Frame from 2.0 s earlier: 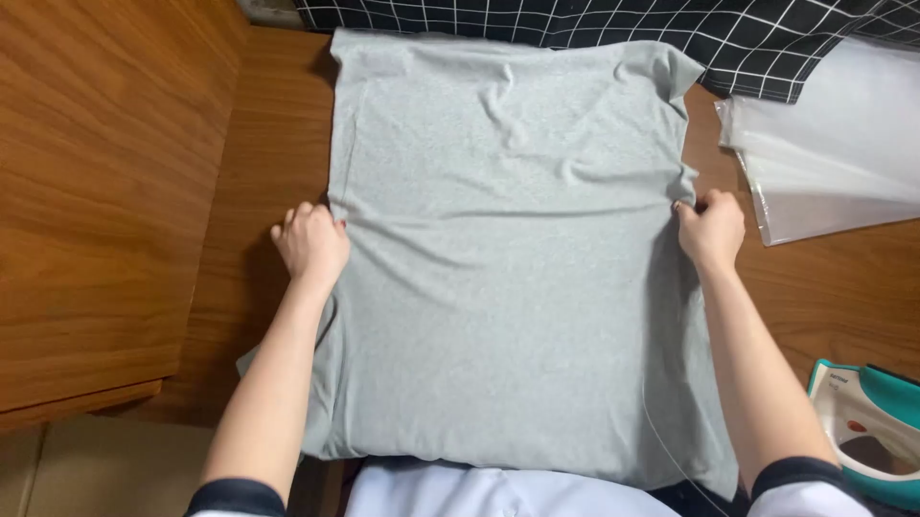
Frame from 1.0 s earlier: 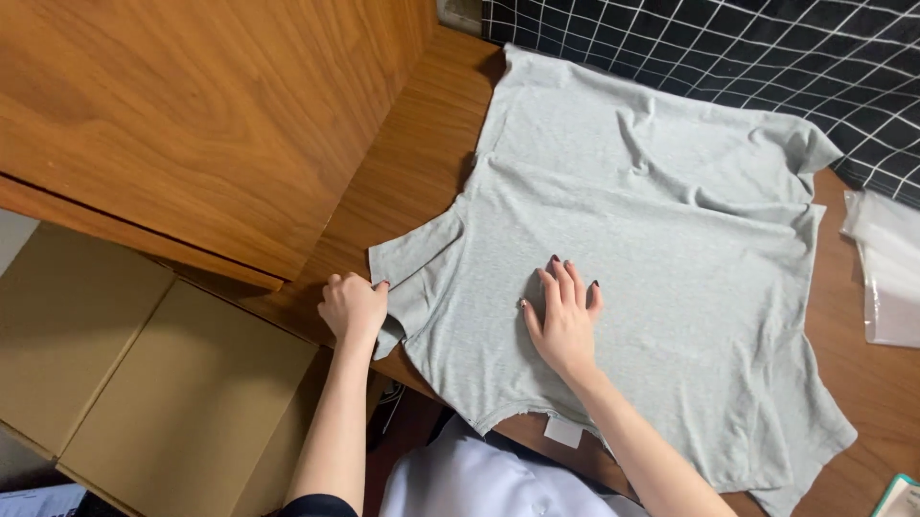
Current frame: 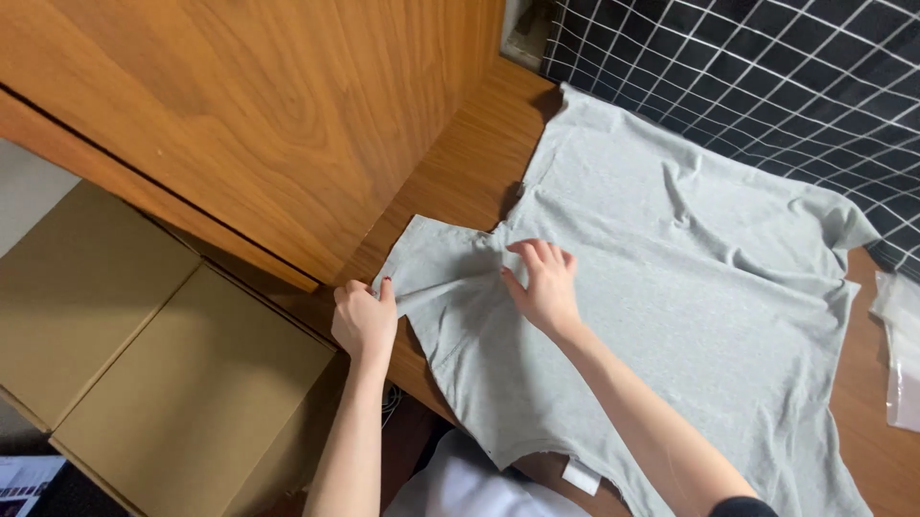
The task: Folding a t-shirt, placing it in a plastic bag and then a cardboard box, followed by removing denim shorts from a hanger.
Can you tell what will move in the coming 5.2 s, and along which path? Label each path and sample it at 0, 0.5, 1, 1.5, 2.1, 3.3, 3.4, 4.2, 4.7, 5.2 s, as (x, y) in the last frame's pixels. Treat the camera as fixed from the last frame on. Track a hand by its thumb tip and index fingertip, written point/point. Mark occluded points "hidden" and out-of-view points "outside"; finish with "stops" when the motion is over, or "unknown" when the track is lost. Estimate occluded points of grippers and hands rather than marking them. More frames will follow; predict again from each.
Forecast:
gray t-shirt: (664, 304) (651, 287) (639, 280) (654, 304) (660, 312) (668, 317) (668, 316) (668, 307) (668, 304) (659, 312)
left hand: (386, 285)/(371, 298) (383, 298)/(360, 306) (367, 243)/(355, 246) (565, 366)/(562, 360) (447, 374)/(433, 343) (459, 379)/(449, 366) (461, 371)/(447, 365) (474, 368)/(457, 337) (495, 369)/(489, 323) (522, 312)/(533, 278)
right hand: (502, 274)/(510, 254) (427, 236)/(428, 222) (455, 197)/(462, 186) (591, 269)/(584, 255) (571, 330)/(587, 327) (604, 301)/(626, 295) (597, 292)/(619, 287) (559, 267)/(578, 239) (532, 263)/(544, 224) (563, 341)/(585, 304)

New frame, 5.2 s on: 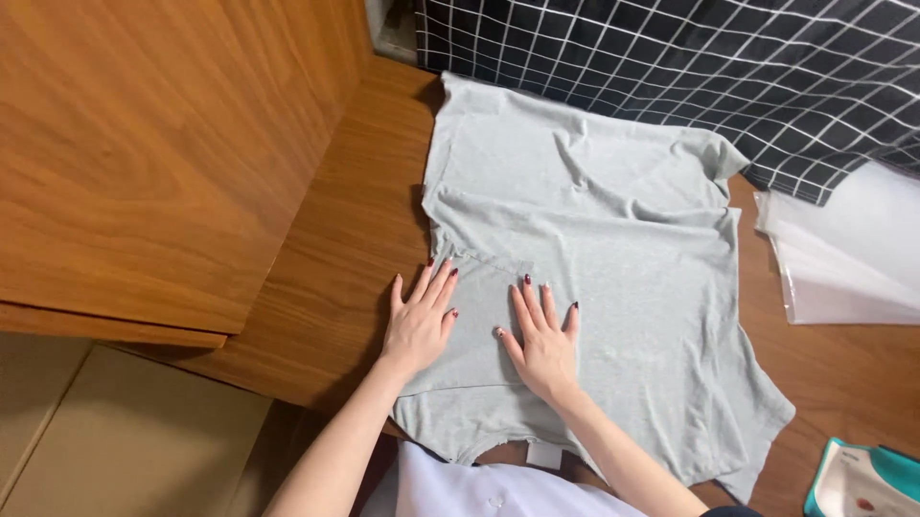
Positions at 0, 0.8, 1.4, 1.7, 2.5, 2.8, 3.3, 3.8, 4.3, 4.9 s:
gray t-shirt: (578, 280) (557, 290) (556, 277) (561, 278) (577, 285) (606, 291) (574, 279) (563, 272) (562, 273) (559, 278)
left hand: (453, 312)/(455, 275) (440, 307)/(437, 266) (538, 325)/(528, 282) (542, 325)/(530, 282) (540, 326)/(529, 287) (541, 326)/(530, 287) (607, 342)/(608, 315) (640, 356)/(654, 330) (637, 354)/(652, 321) (663, 387)/(681, 358)
right hand: (498, 330)/(511, 289) (645, 373)/(658, 351) (763, 409)/(769, 419) (794, 400)/(791, 410) (838, 347)/(846, 346) (739, 363)/(740, 342) (699, 454)/(714, 418) (624, 450)/(627, 449) (658, 360)/(686, 330) (672, 388)/(698, 360)

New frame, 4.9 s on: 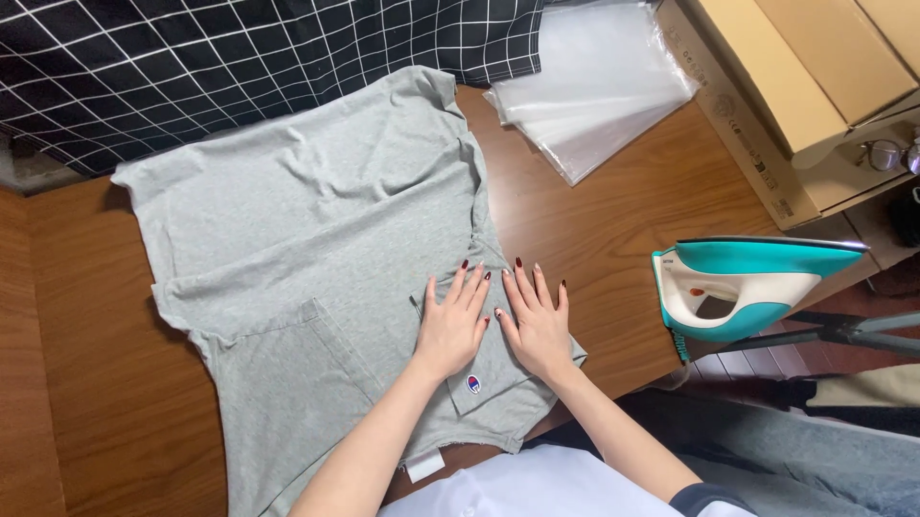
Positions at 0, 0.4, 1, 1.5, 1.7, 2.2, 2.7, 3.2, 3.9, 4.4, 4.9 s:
left hand: (488, 317)/(488, 282) (451, 288)/(444, 251) (406, 354)/(387, 316) (319, 462)/(283, 422) outside/(293, 461) outside/(290, 492) outside/(291, 480) (301, 493)/(313, 445) (310, 456)/(321, 432) (301, 447)/(321, 438) (325, 470)/(310, 441)
right hand: (498, 311)/(503, 273) (501, 310)/(504, 274) (498, 313)/(503, 276) (469, 354)/(462, 311) (496, 390)/(477, 335) (543, 420)/(499, 368) (536, 422)/(494, 375) (524, 443)/(485, 390) (500, 388)/(483, 380) (496, 353)/(495, 355) (507, 397)/(504, 369)

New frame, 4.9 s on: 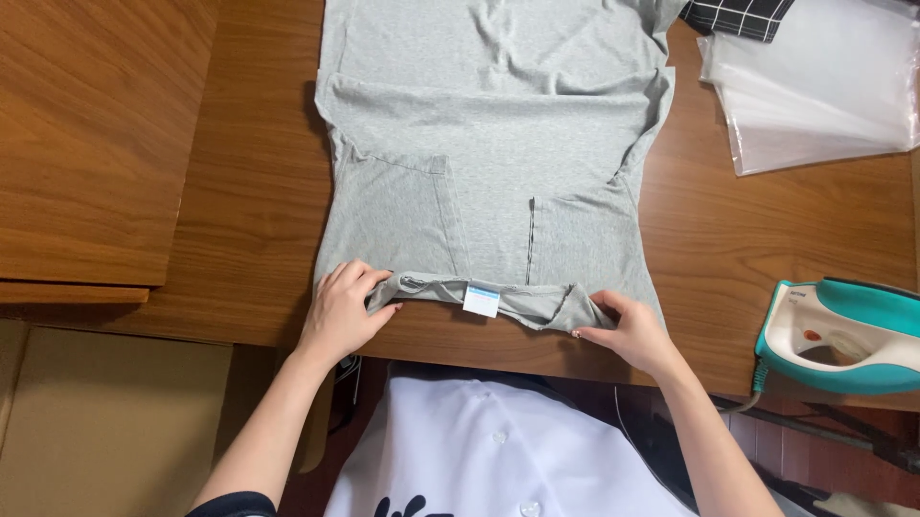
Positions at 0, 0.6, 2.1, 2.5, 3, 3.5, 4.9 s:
gray t-shirt: (489, 161) (493, 152) (526, 205) (526, 155) (499, 126) (494, 138) (500, 146)
left hand: (392, 308)/(389, 278) (360, 306)/(375, 300) (358, 295)/(357, 308) (371, 77)/(390, 87) (389, 15)/outside (384, 70)/(366, 41) (327, 247)/(334, 217)
right hand: (580, 334)/(586, 309) (612, 313)/(609, 307) (735, 298)/(768, 301) (695, 64)/(692, 70) (625, 6)/outside (613, 79)/(634, 57) (656, 269)/(649, 234)

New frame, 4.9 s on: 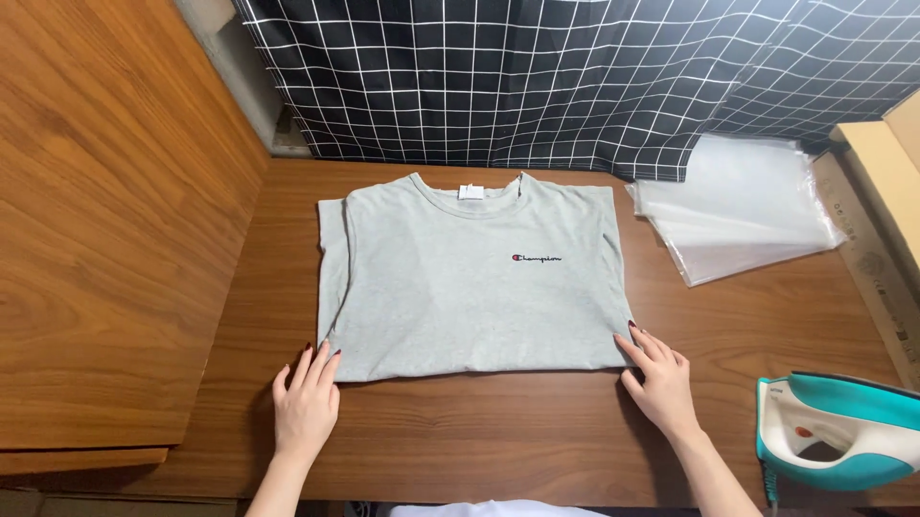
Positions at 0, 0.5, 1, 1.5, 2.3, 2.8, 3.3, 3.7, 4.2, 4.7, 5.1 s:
gray t-shirt: (474, 280) (486, 316) (510, 365) (499, 342) (494, 329) (493, 267) (488, 261) (497, 264) (491, 282) (532, 383) (480, 355)
left hand: (331, 382)/(338, 355) (313, 400)/(332, 385) (337, 333)/(331, 347) (483, 352)/(471, 315) (427, 406)/(410, 354) (370, 240)/(371, 207) (544, 388)/(562, 355) (546, 374)/(568, 352) (559, 368)/(557, 363) (521, 348)/(519, 362) (447, 319)/(413, 295)
right hand: (632, 373)/(617, 341) (670, 379)/(660, 378) (671, 296)/(674, 304) (503, 328)/(513, 296) (588, 321)/(596, 288) (552, 303)/(587, 287) (572, 323)/(578, 304) (590, 400)/(590, 335) (610, 363)/(591, 354) (595, 353)/(603, 340) (474, 298)/(470, 261)

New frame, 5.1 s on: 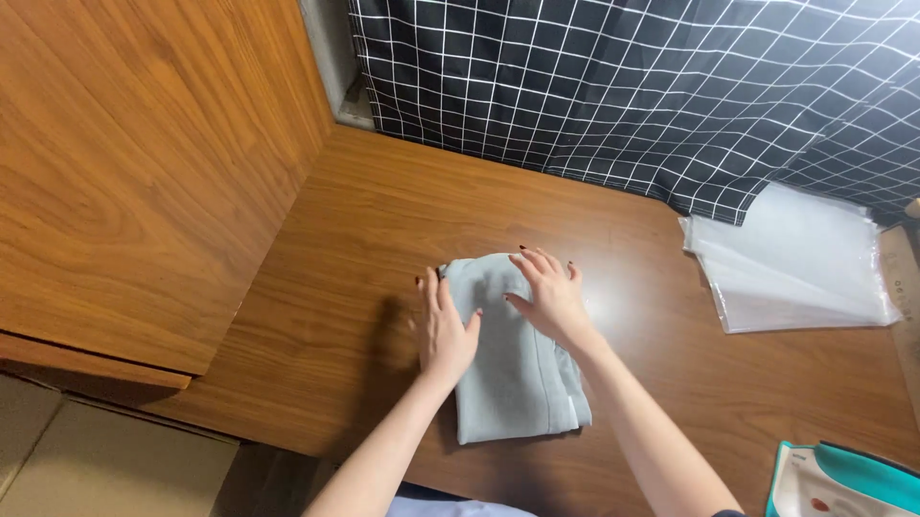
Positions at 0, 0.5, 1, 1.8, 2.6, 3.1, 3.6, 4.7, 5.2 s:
gray t-shirt: (512, 352) (506, 344) (432, 309) (344, 236) (351, 220) stops
translucent plastic bag: (793, 251) (793, 251) (793, 251) (793, 251) (793, 251) (790, 242) (796, 242) (831, 227) (771, 277)
left hand: (479, 310)/(450, 280) (494, 342)/(490, 303) (453, 335)/(428, 301) (349, 265)/(334, 231) (575, 315)/(575, 278) (574, 312)/(575, 276) (575, 311)/(576, 275) (572, 316)/(572, 281) (618, 303)/(612, 257)
right hand: (509, 295)/(512, 259) (524, 346)/(536, 307) (455, 319)/(469, 285) (561, 317)/(579, 293) (697, 247)/(722, 236) (694, 235)/(716, 232) (733, 236)/(731, 241) outside outside/(882, 113)

